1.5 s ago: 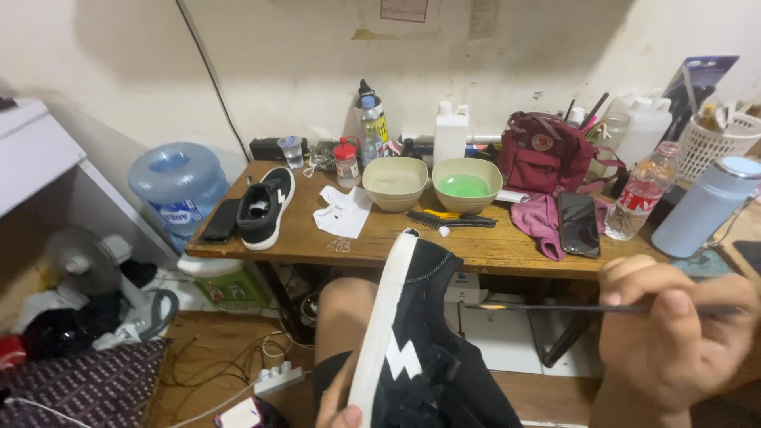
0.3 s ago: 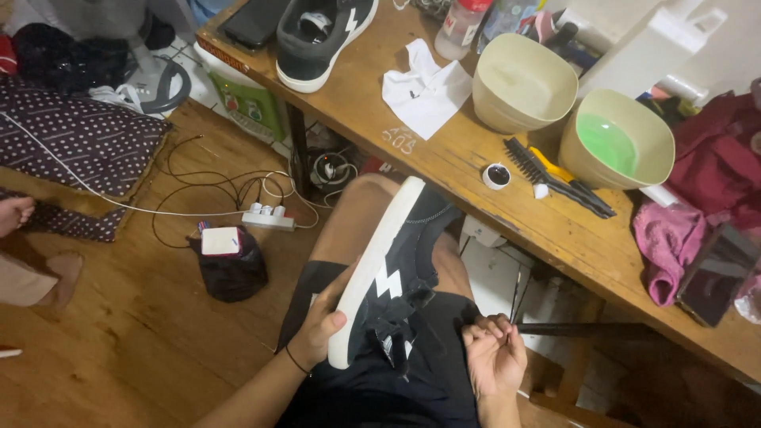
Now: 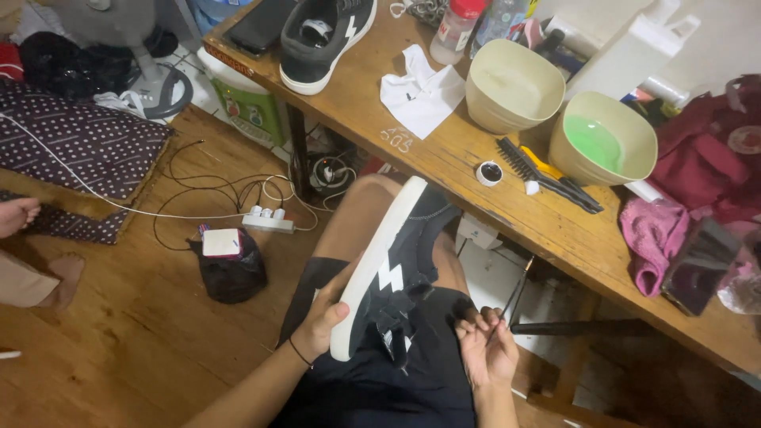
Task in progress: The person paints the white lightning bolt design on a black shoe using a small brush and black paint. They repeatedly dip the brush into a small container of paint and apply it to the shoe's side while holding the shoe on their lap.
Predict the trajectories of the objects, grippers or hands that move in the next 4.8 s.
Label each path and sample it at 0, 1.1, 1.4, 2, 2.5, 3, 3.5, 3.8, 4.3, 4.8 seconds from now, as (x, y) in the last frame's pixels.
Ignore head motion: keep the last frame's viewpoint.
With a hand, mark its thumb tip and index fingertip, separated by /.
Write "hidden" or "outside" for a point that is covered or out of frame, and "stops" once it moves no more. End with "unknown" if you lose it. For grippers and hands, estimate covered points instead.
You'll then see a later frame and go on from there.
black sneaker with white lightning bolt and open straps: (391, 271) (376, 262) (356, 259) (360, 249) (346, 261) (348, 259) (349, 259) (345, 253) (344, 258) (340, 263)
thin black paintbrush: (510, 302) (495, 301) (496, 298) (493, 297) (479, 305) (476, 304) (483, 294) (543, 284) (588, 188) (535, 159)
left hand: (349, 304)/(365, 257) (330, 285)/(358, 262) (335, 308)/(332, 249) (395, 301)/(357, 253) (402, 301)/(392, 274) (401, 298)/(390, 269) (400, 298)/(389, 272) (396, 292)/(386, 268) (392, 300)/(379, 268) (386, 306)/(374, 275)
right hand: (500, 322)/(501, 321) (480, 318)/(478, 310) (482, 315)/(481, 309) (480, 316)/(478, 309) (475, 317)/(467, 318) (479, 314)/(462, 322) (476, 322)/(486, 325) (512, 315)/(515, 292) (585, 199)/(570, 196) (479, 180)/(508, 167)

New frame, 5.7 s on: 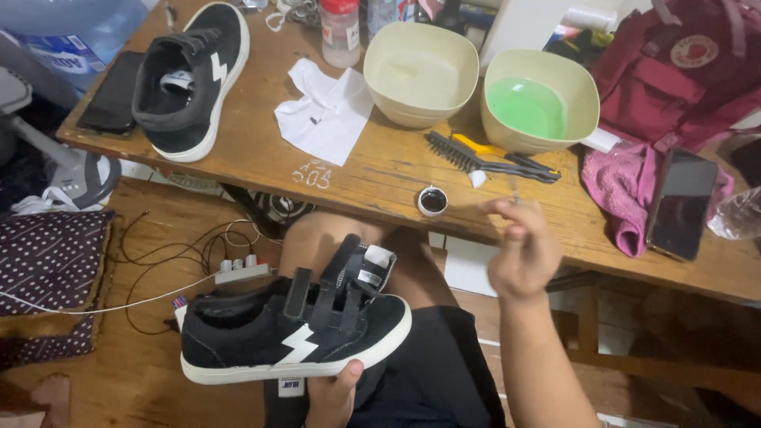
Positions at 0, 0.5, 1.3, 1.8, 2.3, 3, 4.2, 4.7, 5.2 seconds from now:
thin black paintbrush: (516, 200) (527, 193) (502, 201) (524, 196) (541, 201) (433, 351) (421, 355) stops
left hand: (360, 360)/(334, 320) (363, 360)/(338, 319) (361, 357)/(334, 317) (367, 355)/(351, 324) (372, 357)/(356, 325) (388, 363)/(371, 335) stops
right hand: (511, 223)/(497, 205) (516, 194)/(521, 195) (493, 200)/(498, 204) (513, 195)/(528, 197) (548, 201)/(563, 207) (433, 351)/(452, 345) (421, 353)/(446, 347) stops

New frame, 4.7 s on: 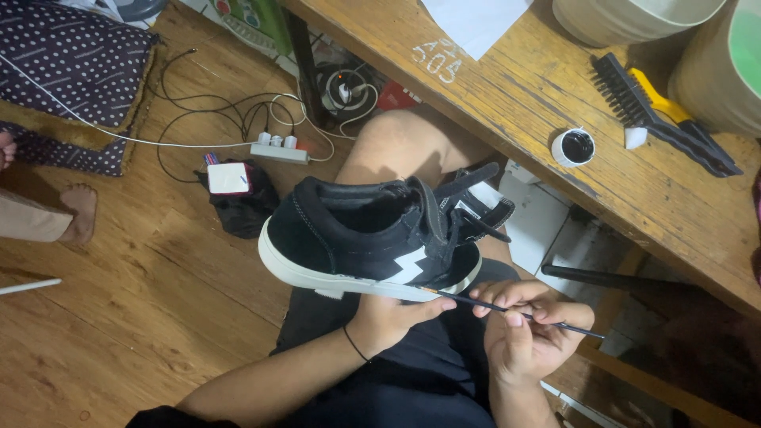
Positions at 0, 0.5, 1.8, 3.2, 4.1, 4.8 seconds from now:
right hand: (514, 312)/(543, 315) (512, 311)/(541, 315) (514, 307)/(544, 310) (515, 302)/(545, 306) (519, 301)/(548, 303) (518, 296)/(545, 299)

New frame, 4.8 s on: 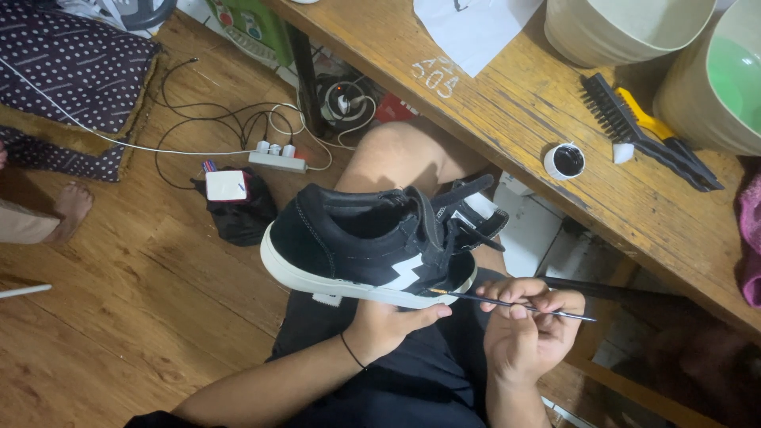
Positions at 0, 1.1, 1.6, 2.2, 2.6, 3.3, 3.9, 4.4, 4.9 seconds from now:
thin black paintbrush: (510, 304) (504, 302) (506, 300) (507, 299) (516, 302) (512, 305) (515, 310) (525, 319) (527, 339)
right hand: (513, 303)/(538, 305) (509, 300)/(535, 302) (511, 298)/(535, 300) (512, 297)/(539, 299) (519, 300)/(546, 302) (517, 303)/(543, 307) (516, 308)/(545, 313) (520, 315)/(551, 321) (522, 334)/(557, 344)

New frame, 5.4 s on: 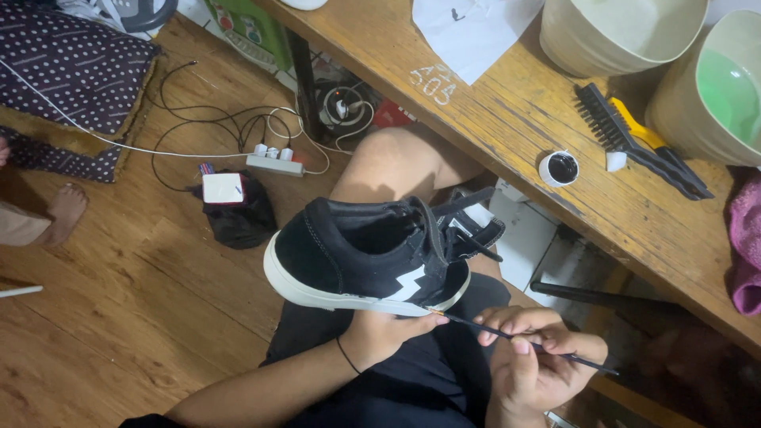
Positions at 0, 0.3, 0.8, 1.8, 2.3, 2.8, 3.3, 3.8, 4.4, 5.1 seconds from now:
thin black paintbrush: (522, 341) (515, 341) (511, 340) (516, 341) (514, 341) (512, 336) (517, 331) (652, 245) (697, 239) (513, 309)
right hand: (518, 340)/(553, 348) (513, 338)/(547, 346) (512, 336)/(546, 345) (512, 337)/(544, 347) (510, 337)/(542, 347) (510, 330)/(543, 339) (516, 327)/(546, 335) (658, 239)/(692, 265) (688, 226)/(726, 247) (520, 308)/(540, 312)

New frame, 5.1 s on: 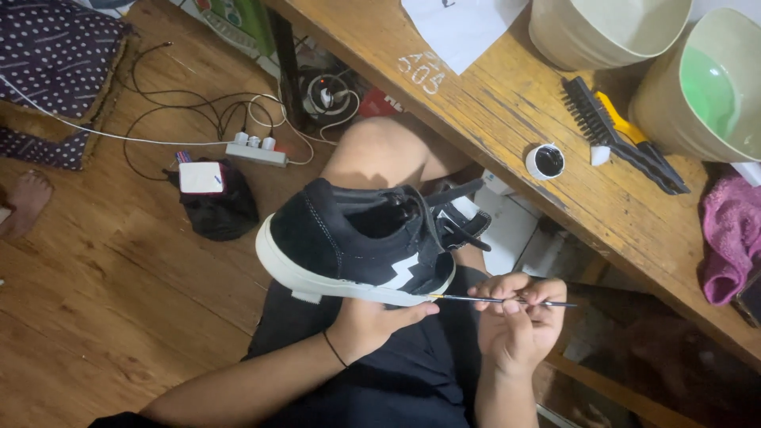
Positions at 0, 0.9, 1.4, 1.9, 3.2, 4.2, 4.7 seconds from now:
thin black paintbrush: (501, 301) (491, 296) (493, 296) (491, 301) (496, 325) (499, 305) (507, 302)
right hand: (507, 299)/(527, 303) (497, 294)/(519, 298) (500, 294)/(522, 298) (499, 299)/(521, 303) (494, 325)/(523, 330) (503, 303)/(528, 309) (512, 301)/(538, 306)

